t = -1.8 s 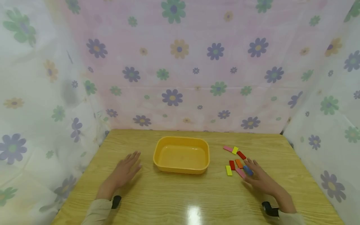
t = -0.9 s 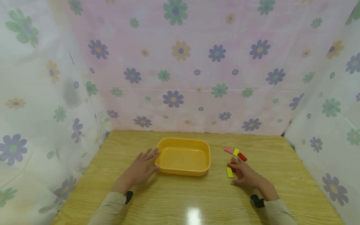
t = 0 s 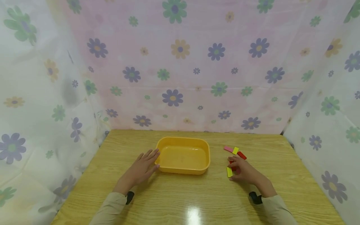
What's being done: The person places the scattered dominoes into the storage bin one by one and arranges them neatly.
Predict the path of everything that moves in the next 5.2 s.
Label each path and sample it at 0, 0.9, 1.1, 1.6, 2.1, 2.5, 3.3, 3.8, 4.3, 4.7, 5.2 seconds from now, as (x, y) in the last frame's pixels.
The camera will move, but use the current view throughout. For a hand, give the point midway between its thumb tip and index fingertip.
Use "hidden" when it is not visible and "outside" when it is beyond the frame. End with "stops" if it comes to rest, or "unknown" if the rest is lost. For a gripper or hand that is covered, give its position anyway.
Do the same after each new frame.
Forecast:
yellow domino: (229, 172) (226, 167) (224, 165) (223, 162) (221, 159) (218, 157) (207, 153) (198, 152) (189, 149) (183, 146) (175, 147)
right hand: (224, 173) (221, 168) (220, 167) (217, 164) (216, 161) (213, 159) (202, 155) (193, 153) (184, 150) (178, 148) (171, 149)

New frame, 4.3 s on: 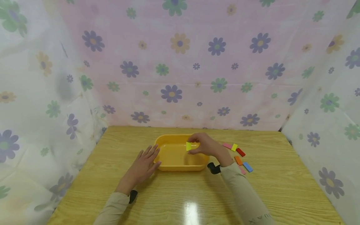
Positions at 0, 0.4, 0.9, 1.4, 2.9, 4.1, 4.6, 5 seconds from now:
yellow domino: (188, 146) (182, 143) (174, 144) (170, 147) (167, 150) stops
right hand: (184, 148) (177, 145) (170, 146) (166, 148) (164, 151) (168, 143) (176, 139) (192, 142)

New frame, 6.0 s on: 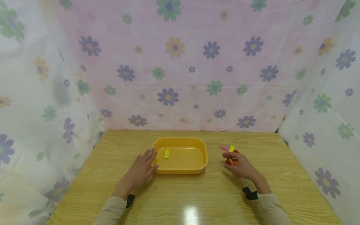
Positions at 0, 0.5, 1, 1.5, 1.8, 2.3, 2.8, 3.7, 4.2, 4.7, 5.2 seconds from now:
red domino: (228, 163) (228, 163) (229, 165) (228, 165) (227, 164) (224, 165) (222, 167) (214, 169) (209, 167) (200, 163) (190, 157)
right hand: (220, 161) (224, 164) (225, 165) (223, 166) (222, 166) (220, 166) (217, 169) (209, 170) (204, 169) (195, 165) (186, 160)

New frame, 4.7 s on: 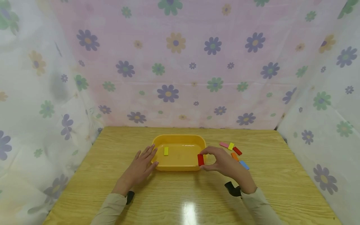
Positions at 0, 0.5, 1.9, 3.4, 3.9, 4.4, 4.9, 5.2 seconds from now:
red domino: (201, 160) (191, 155) (175, 144) (171, 150) stops
right hand: (196, 162) (186, 157) (171, 147) (168, 154) (168, 153) (167, 152) (167, 152) (167, 146)

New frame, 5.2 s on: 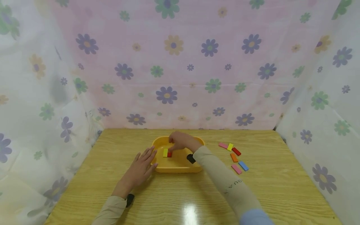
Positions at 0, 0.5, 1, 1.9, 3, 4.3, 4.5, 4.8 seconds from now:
pink domino: hidden hidden (236, 170) (236, 170) (231, 170) (223, 171) (221, 171) (217, 170)
right hand: (166, 147) (188, 135) (213, 148) (232, 171) (227, 173) (218, 173) (216, 172) (213, 171)

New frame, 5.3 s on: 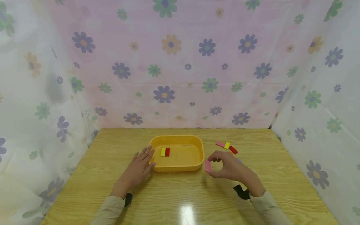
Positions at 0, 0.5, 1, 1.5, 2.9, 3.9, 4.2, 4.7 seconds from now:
pink domino: (208, 166) (198, 160) (189, 156) (182, 151) (172, 147) (172, 152) stops
right hand: (204, 168) (194, 162) (186, 158) (179, 153) (169, 149) (170, 154) stops

